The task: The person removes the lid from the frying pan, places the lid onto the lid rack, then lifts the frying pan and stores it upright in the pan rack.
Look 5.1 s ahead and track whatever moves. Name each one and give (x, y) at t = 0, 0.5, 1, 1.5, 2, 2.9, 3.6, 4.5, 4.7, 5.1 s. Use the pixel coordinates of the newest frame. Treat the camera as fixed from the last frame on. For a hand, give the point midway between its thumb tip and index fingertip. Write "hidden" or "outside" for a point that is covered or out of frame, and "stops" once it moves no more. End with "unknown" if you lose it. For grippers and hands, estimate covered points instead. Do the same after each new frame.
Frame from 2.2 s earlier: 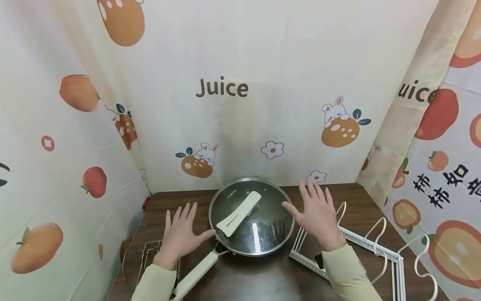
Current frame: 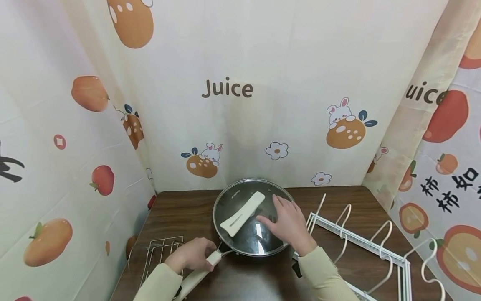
right hand: (266, 207) (261, 211) (254, 212) (251, 214) (248, 213) (248, 211) (249, 207) (250, 203) stops

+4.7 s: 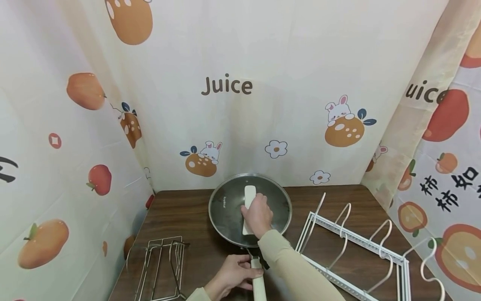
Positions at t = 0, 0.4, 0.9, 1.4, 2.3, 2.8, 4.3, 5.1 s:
glass lid with cream handle: (250, 210) (250, 210) (250, 210) (247, 205) (242, 196) (234, 193) (215, 197) (210, 197)
left hand: (259, 270) (259, 269) (258, 269) (258, 269) (243, 262) (223, 245) (155, 254) (152, 252)
right hand: (249, 203) (248, 202) (249, 202) (251, 197) (253, 188) (251, 186) (232, 190) (229, 191)

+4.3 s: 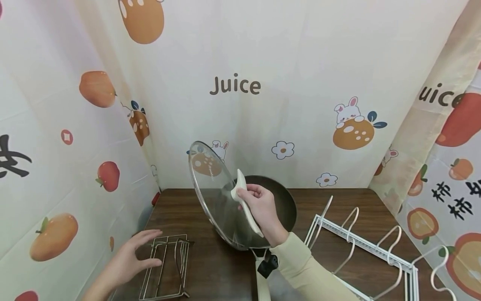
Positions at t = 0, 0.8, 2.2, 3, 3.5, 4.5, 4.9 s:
glass lid with cream handle: (222, 196) (216, 196) (206, 171) (198, 181) (196, 189) (190, 201) (189, 201)
metal wire lid rack: (166, 266) (169, 259) (186, 225) stops
left hand: (161, 251) (158, 249) (181, 213) (180, 213) (175, 213) (170, 214) (169, 212)
right hand: (239, 190) (235, 191) (221, 178) (209, 185) (207, 193) (201, 203) (200, 205)

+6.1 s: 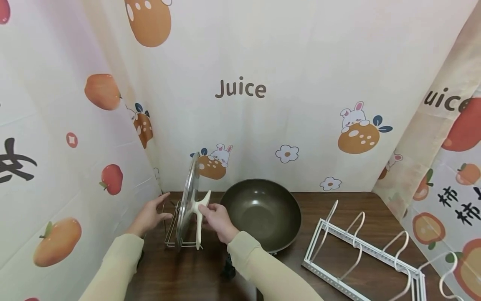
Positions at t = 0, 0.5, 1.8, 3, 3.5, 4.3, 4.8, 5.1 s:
white pan rack: (371, 268) (371, 268) (371, 268) (371, 268) (371, 268) (371, 268) (373, 267) (373, 259)
left hand: (169, 206) (172, 195) (206, 172) (259, 236) (261, 264) (276, 282) stops
right hand: (199, 208) (209, 203) (272, 192) (340, 210) (350, 223) (333, 231) (328, 231) (329, 229)

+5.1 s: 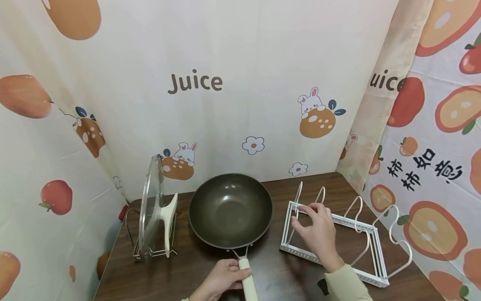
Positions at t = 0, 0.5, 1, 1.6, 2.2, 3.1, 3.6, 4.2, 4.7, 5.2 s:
white pan rack: (337, 237) (334, 221) (328, 209) (319, 199) (316, 195) stops
left hand: (250, 276) (251, 276) (252, 275) (252, 275) (251, 275) (251, 275) (254, 274) (264, 264) (268, 257) (268, 254)
right hand: (296, 215) (298, 209) (296, 203) (291, 195) (291, 191) (291, 189) (298, 192) (292, 232) (293, 267) (289, 290)

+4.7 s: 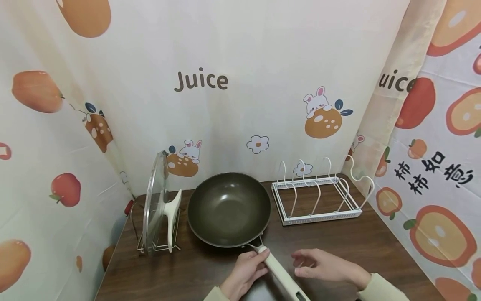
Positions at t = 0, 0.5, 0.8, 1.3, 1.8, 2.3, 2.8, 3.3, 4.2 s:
frying pan with cream handle: (229, 210) (229, 210) (229, 210) (230, 210) (232, 202) (234, 185) (247, 173) (256, 168) (284, 159)
left hand: (270, 256) (270, 253) (271, 253) (272, 257) (275, 260) (275, 252) (280, 246) (288, 242) (310, 244)
right hand: (294, 267) (290, 289) (289, 294) (288, 296) outside (287, 293) (283, 287) (282, 285) (296, 287)

